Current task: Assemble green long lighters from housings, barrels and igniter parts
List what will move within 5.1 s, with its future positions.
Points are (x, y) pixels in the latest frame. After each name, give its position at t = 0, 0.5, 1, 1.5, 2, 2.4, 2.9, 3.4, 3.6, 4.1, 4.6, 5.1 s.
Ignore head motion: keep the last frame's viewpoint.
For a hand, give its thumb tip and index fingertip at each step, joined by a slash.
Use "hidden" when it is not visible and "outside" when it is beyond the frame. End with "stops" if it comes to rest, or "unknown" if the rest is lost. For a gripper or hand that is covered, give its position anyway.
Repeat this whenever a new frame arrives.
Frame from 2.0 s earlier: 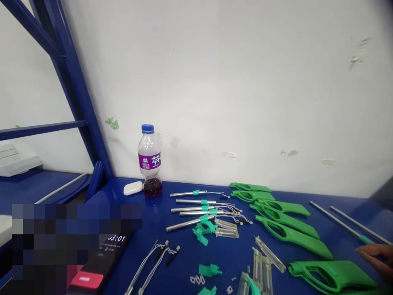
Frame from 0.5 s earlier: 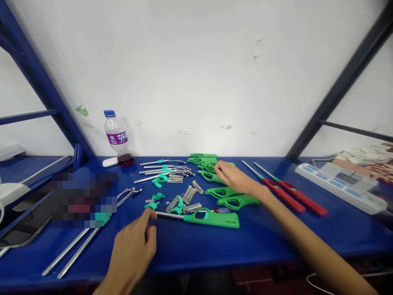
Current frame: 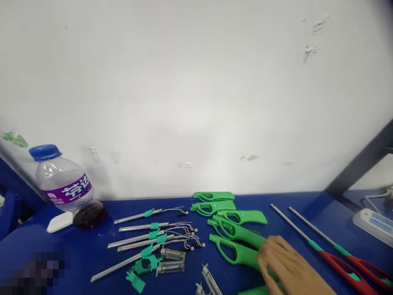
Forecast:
right hand: (267, 271)/(260, 282) outside (265, 266)/(267, 277) (279, 265)/(283, 271) (272, 266)/(273, 266) outside/(276, 286) outside/(263, 286) outside/(264, 271) outside/(264, 271) outside outside outside

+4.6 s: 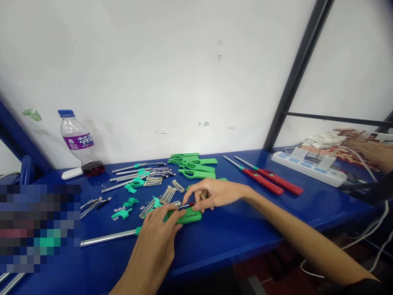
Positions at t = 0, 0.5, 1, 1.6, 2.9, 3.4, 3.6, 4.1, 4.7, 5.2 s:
small screwdriver with purple and red handle: (187, 206) (185, 206) (186, 207) (189, 204) (230, 141) (216, 175) (208, 175) (197, 184) (194, 185) (194, 186)
left hand: (173, 221)/(185, 213) (174, 220)/(186, 212) (176, 221)/(186, 211) (184, 222)/(187, 216) (179, 227)/(197, 213) (179, 228)/(197, 218) (182, 227)/(197, 217) (184, 224)/(196, 211) stops
right hand: (193, 212)/(184, 207) (191, 213)/(183, 208) (190, 211)/(186, 209) (198, 207)/(198, 201) (244, 120)/(234, 122) (212, 154)/(209, 156) (205, 157)/(204, 157) (189, 168)/(191, 169) (187, 172)/(187, 173) (185, 173)/(186, 176)

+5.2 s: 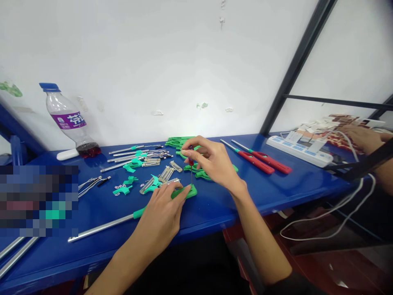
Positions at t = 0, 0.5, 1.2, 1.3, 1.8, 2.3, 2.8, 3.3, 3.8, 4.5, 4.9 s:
small screwdriver with purple and red handle: (191, 163) (191, 163) (190, 168) (190, 168) (193, 166) (192, 169) (191, 166) (192, 172) (189, 172) (194, 174) (198, 168)
right hand: (183, 151)/(183, 153) (182, 151)/(180, 152) (177, 161)/(176, 163) (176, 162)/(177, 163) (184, 154)/(184, 159) (184, 160)/(184, 163) (190, 152)/(188, 157) (192, 159)/(187, 163) (182, 162)/(179, 167) (197, 165)/(181, 164) (195, 159)/(190, 159)

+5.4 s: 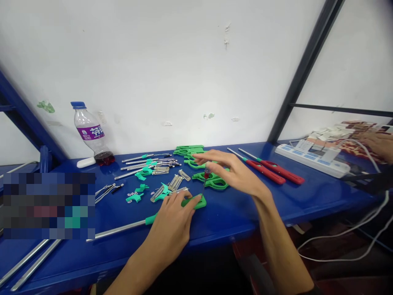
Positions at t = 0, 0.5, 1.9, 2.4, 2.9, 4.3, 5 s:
small screwdriver with purple and red handle: (206, 176) (207, 178) (204, 179) (220, 172) (212, 175) (203, 170) (209, 165)
right hand: (202, 166)/(191, 160) (205, 167)/(194, 167) (200, 174)/(193, 175) (206, 163)/(196, 169) (195, 167)/(195, 167) (204, 171)/(198, 171) (203, 167)/(205, 165)

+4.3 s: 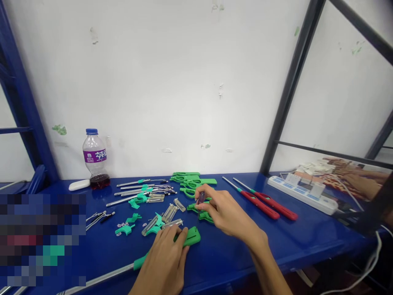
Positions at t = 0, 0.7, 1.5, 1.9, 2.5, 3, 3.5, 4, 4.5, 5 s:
assembled green long lighter: (179, 242) (181, 242) (179, 238) (164, 204) (170, 204) (177, 191) (194, 185) (186, 191) (240, 187) (237, 205)
small screwdriver with purple and red handle: (200, 200) (206, 195) (202, 234) stops
left hand: (181, 241)/(190, 229) (183, 240)/(191, 227) (179, 239)/(189, 219) (160, 214)/(161, 187) (131, 201)/(137, 197) (131, 196)/(136, 180) (138, 204)/(147, 199) (139, 205)/(149, 201) (143, 206)/(152, 204) (144, 207)/(152, 204)
right hand: (201, 201)/(196, 200) (201, 196)/(202, 195) (193, 207)/(195, 211) (195, 200)/(194, 198) (205, 178)/(169, 184) (190, 199)/(186, 176) (198, 197)/(195, 169) (198, 203)/(193, 172) (241, 191)/(233, 181) (229, 216)/(224, 203)

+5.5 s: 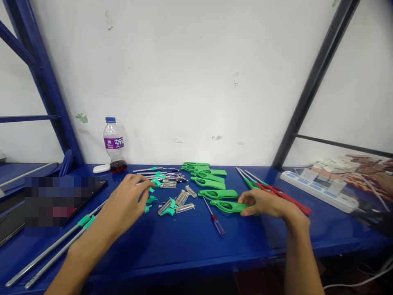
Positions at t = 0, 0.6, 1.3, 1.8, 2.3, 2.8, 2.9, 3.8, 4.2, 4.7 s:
green lighter housing half, hollow inner side showing: (232, 209) (192, 231) (190, 234) stops
green lighter housing half, smooth cover: (232, 206) (192, 228) (242, 206) stops
long metal barrel with teal collar and wires: (83, 229) (81, 232) (79, 236) (96, 216) (96, 212) (96, 206) (99, 206) (136, 203) (157, 201) (162, 202)
small clear gas tank: (185, 208) (185, 208) (185, 208) (185, 208) (185, 208) (185, 210) (186, 210) (189, 197) stops
left hand: (150, 188)/(155, 187) (115, 208)/(116, 207) (96, 210)/(90, 220) (97, 213)/(94, 219) unknown
right hand: (242, 214)/(240, 206) (206, 240)/(206, 226) (247, 216)/(246, 207) (210, 220)/(201, 208) (210, 212)/(204, 209) (180, 218)/(178, 219) (179, 220)/(178, 219) (181, 194)/(182, 199) stops

